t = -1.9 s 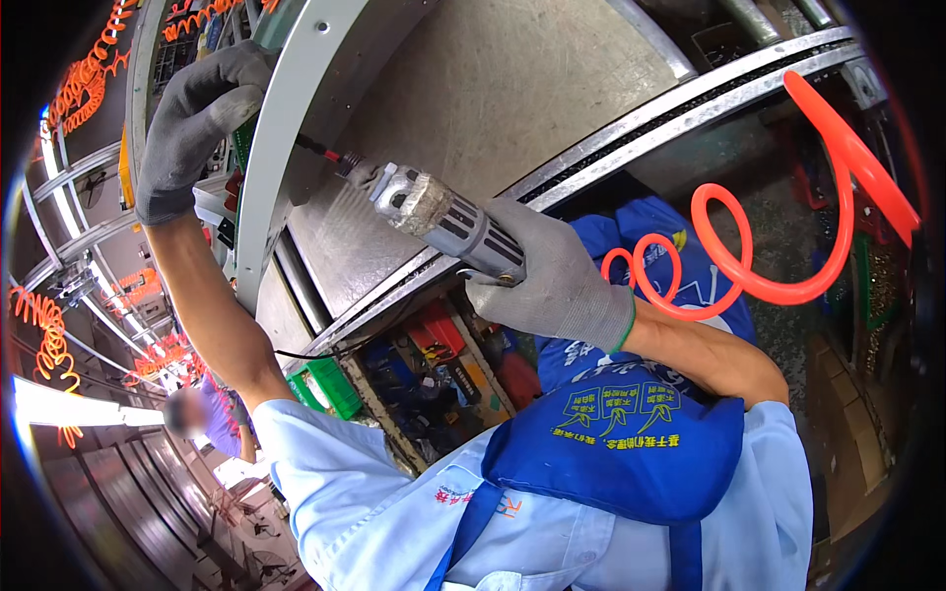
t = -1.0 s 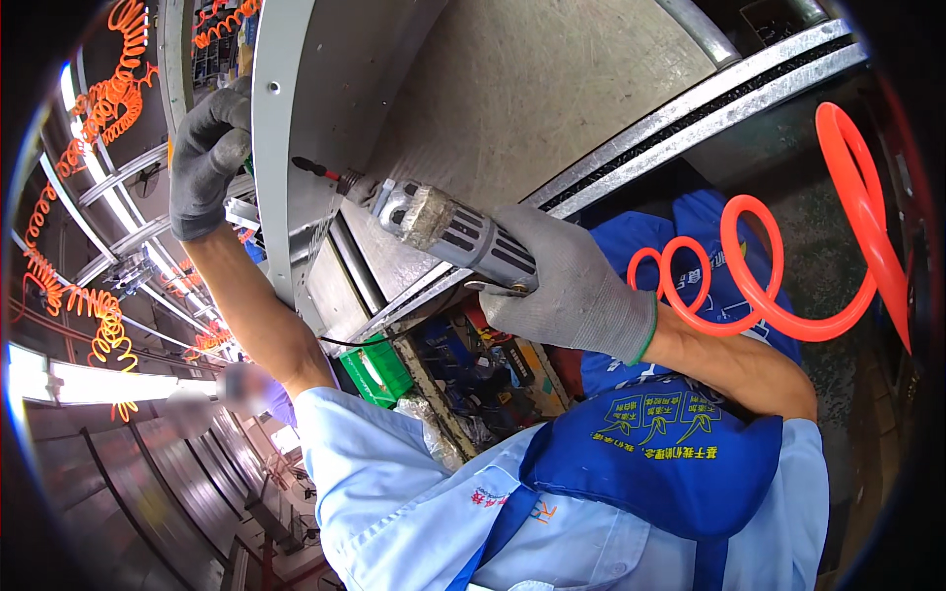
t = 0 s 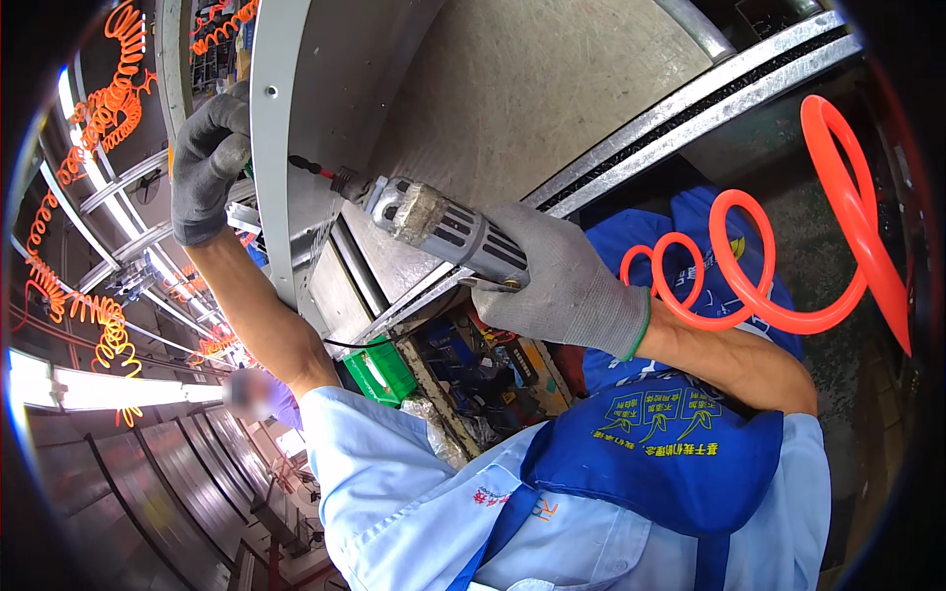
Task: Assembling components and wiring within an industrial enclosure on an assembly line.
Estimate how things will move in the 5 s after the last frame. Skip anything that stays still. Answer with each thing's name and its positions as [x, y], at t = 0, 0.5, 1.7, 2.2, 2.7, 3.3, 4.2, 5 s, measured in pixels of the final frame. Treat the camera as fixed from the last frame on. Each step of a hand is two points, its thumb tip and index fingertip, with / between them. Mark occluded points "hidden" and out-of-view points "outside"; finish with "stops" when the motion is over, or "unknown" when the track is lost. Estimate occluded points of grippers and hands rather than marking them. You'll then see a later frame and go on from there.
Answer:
grey metal enclosure chassis with fans and circuit boards: [285, 136] [284, 134] [287, 133] [287, 134] [288, 132] [286, 133] [289, 135] [307, 142]
left hand: [244, 156]/[252, 136] [243, 155]/[251, 135] [243, 155]/[253, 133] [245, 154]/[253, 134] [245, 155]/[253, 136] [245, 154]/[254, 134] [247, 154]/[252, 134] [259, 142]/[279, 125]

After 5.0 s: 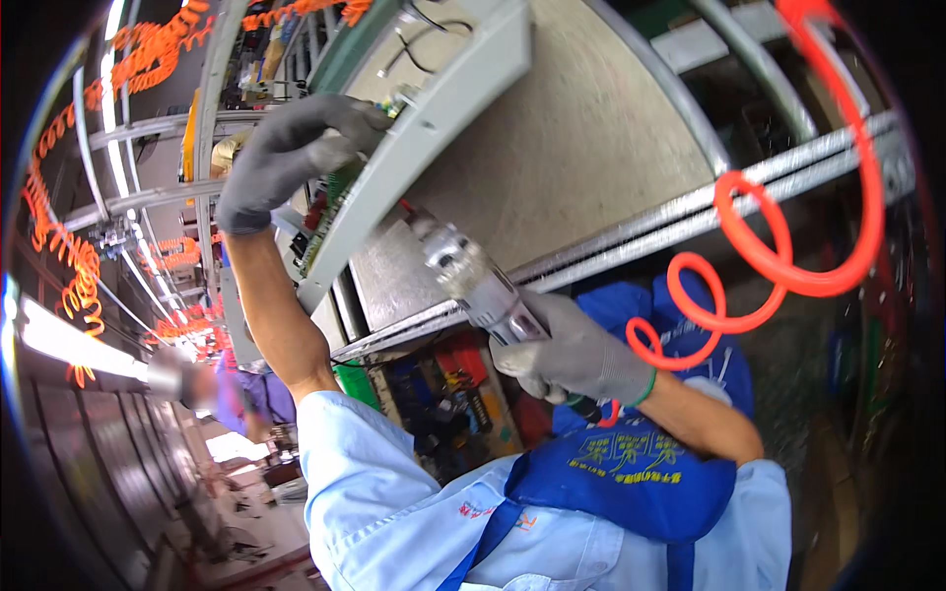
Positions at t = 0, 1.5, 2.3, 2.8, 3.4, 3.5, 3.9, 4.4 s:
grey metal enclosure chassis with fans and circuit boards: [387, 170] [427, 176] [432, 173] [430, 167] [411, 162] [441, 152] [507, 168] [534, 135]
silver pneumatic screwdriver with red bit: [476, 285] [442, 283] [455, 290] [509, 323] [694, 365] [760, 361] hidden hidden
left hand: [346, 154]/[362, 143] [394, 157]/[399, 155] [407, 150]/[413, 147] [456, 249]/[398, 161] [410, 232]/[392, 183] [419, 239]/[405, 190] [528, 269]/[522, 227] [569, 232]/[576, 199]
right hand: [500, 361]/[502, 337] [530, 320]/[541, 300] [542, 312]/[558, 286] [592, 329]/[601, 285] [745, 370]/[751, 308] [788, 375]/[800, 324] [891, 234]/[904, 224] [830, 248]/[853, 148]

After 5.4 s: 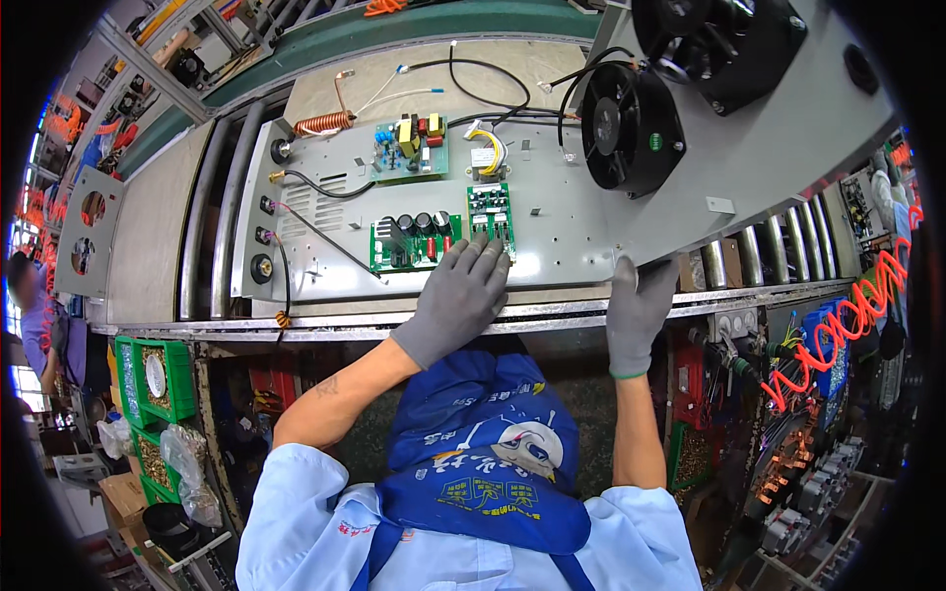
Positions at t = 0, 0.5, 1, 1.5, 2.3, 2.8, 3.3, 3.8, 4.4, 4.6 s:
grey pneumatic screwdriver with green-black hose coupling: outside outside outside outside outside outside outside [488, 294] [587, 235] [584, 237]
small round white dish of screws: [155, 374] [155, 374] [155, 374] [155, 374] [165, 381] [160, 382] [155, 357] [374, 362] [479, 323] [478, 318]
left hand: [500, 292]/[507, 256] [494, 312]/[499, 269] [380, 307]/[353, 276] [194, 370]/[177, 365] [170, 375]/[150, 392] [164, 369]/[145, 391] [166, 347]/[138, 365] [407, 376]/[351, 327] [497, 351]/[469, 288] [495, 342]/[464, 283]
right hand: [627, 260]/[662, 240] [537, 254]/[536, 229] [551, 254]/[547, 228] [560, 237]/[553, 210] outside outside outside [518, 271]/[505, 231] [563, 234]/[571, 210] [555, 235]/[565, 218]

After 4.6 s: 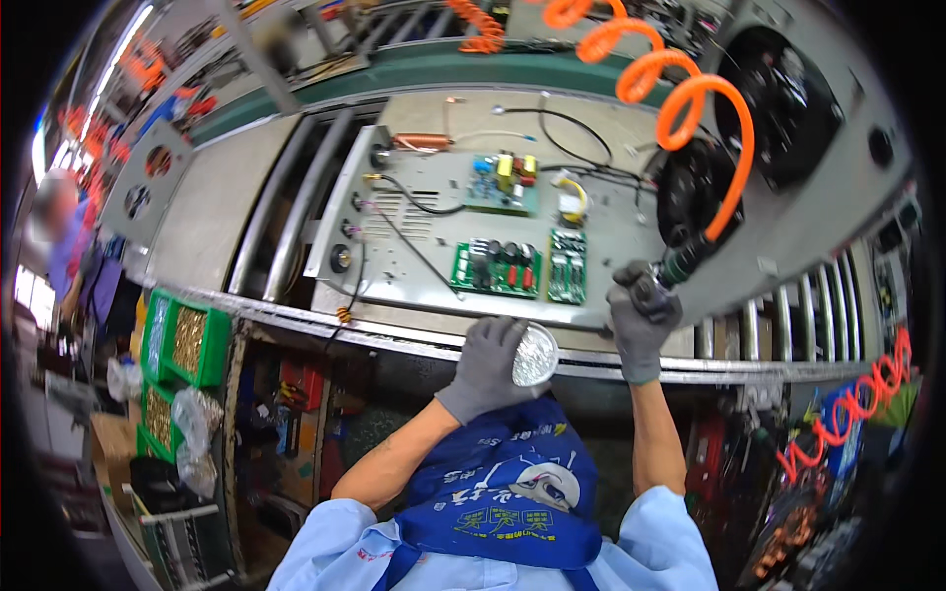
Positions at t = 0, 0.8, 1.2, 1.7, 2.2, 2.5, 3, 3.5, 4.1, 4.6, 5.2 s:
grey pneumatic screwdriver with green-black hose coupling: [647, 293] [648, 310] [601, 318] [550, 302] [606, 289] [616, 262] [620, 239] [614, 255] [574, 289] [547, 306] [561, 246]
left hand: [540, 382]/[525, 322] [543, 380]/[536, 333] [546, 377]/[530, 327] [548, 379]/[531, 332] [548, 381]/[544, 337] [549, 380]/[544, 335] [547, 382]/[544, 338] [547, 379]/[540, 330] [548, 381]/[540, 336] [551, 380]/[539, 333] [551, 381]/[535, 329]
right hand: [614, 291]/[626, 277] [608, 299]/[621, 287] [570, 302]/[581, 282] [547, 298]/[554, 279] [603, 267]/[614, 249] [611, 244]/[620, 229] [602, 243]/[611, 223] [596, 243]/[606, 227] [569, 279]/[579, 262] [550, 300]/[555, 284] [571, 234]/[580, 215]

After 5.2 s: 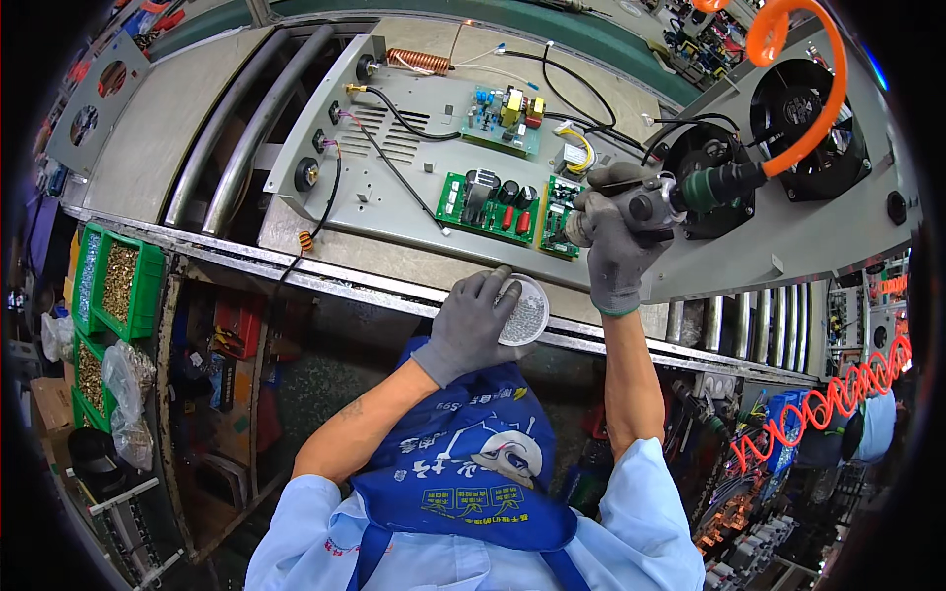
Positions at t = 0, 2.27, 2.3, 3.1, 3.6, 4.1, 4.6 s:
grey pneumatic screwdriver with green-black hose coupling: [639, 211] [715, 195] [719, 195] [599, 264] [633, 268] [642, 260] [614, 267]
left hand: [525, 345]/[515, 287] [522, 345]/[516, 292] [523, 344]/[517, 291] [525, 344]/[517, 292] [529, 337]/[520, 283] [504, 314]/[496, 295] [486, 324]/[483, 312]
right hand: [592, 194]/[608, 176] [686, 177]/[694, 160] [694, 179]/[698, 157] [550, 246]/[565, 229] [626, 252]/[641, 215] [664, 243]/[671, 204] [633, 248]/[635, 206]

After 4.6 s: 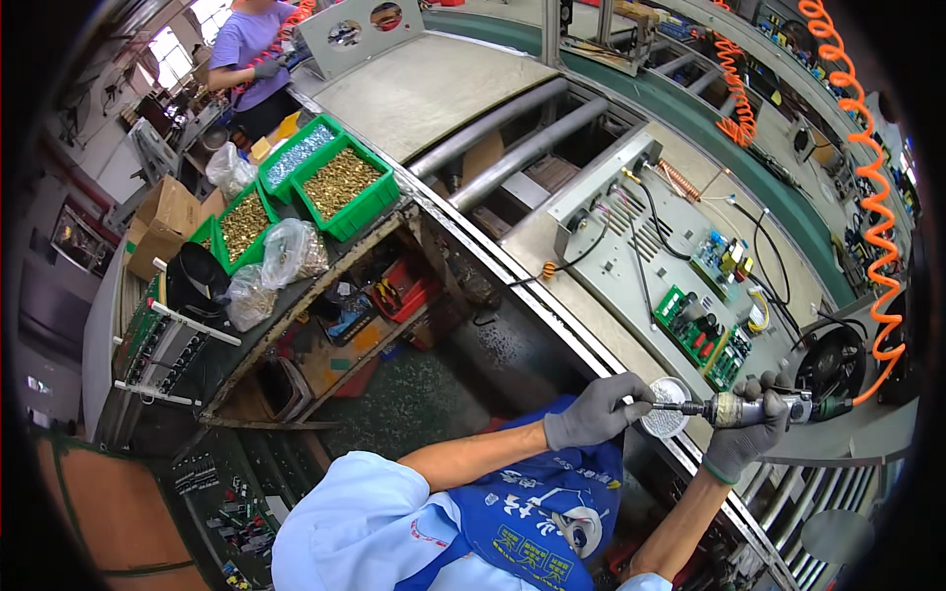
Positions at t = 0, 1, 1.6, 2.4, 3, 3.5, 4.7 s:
grey pneumatic screwdriver with green-black hose coupling: [751, 409] [746, 403] [742, 405] [744, 402] [767, 391] [753, 410] [779, 361]
left hand: [645, 410]/[647, 400] [644, 416]/[643, 409] [642, 434]/[645, 422] [639, 429]/[642, 427] [654, 408]/[659, 406] [654, 425]/[669, 395] [654, 440]/[671, 396]
right hand: [771, 399]/[783, 370] [771, 389]/[776, 365] [762, 391]/[766, 365] [765, 390]/[763, 364] [766, 374]/[775, 358] [732, 378]/[746, 372] [761, 335]/[774, 325]

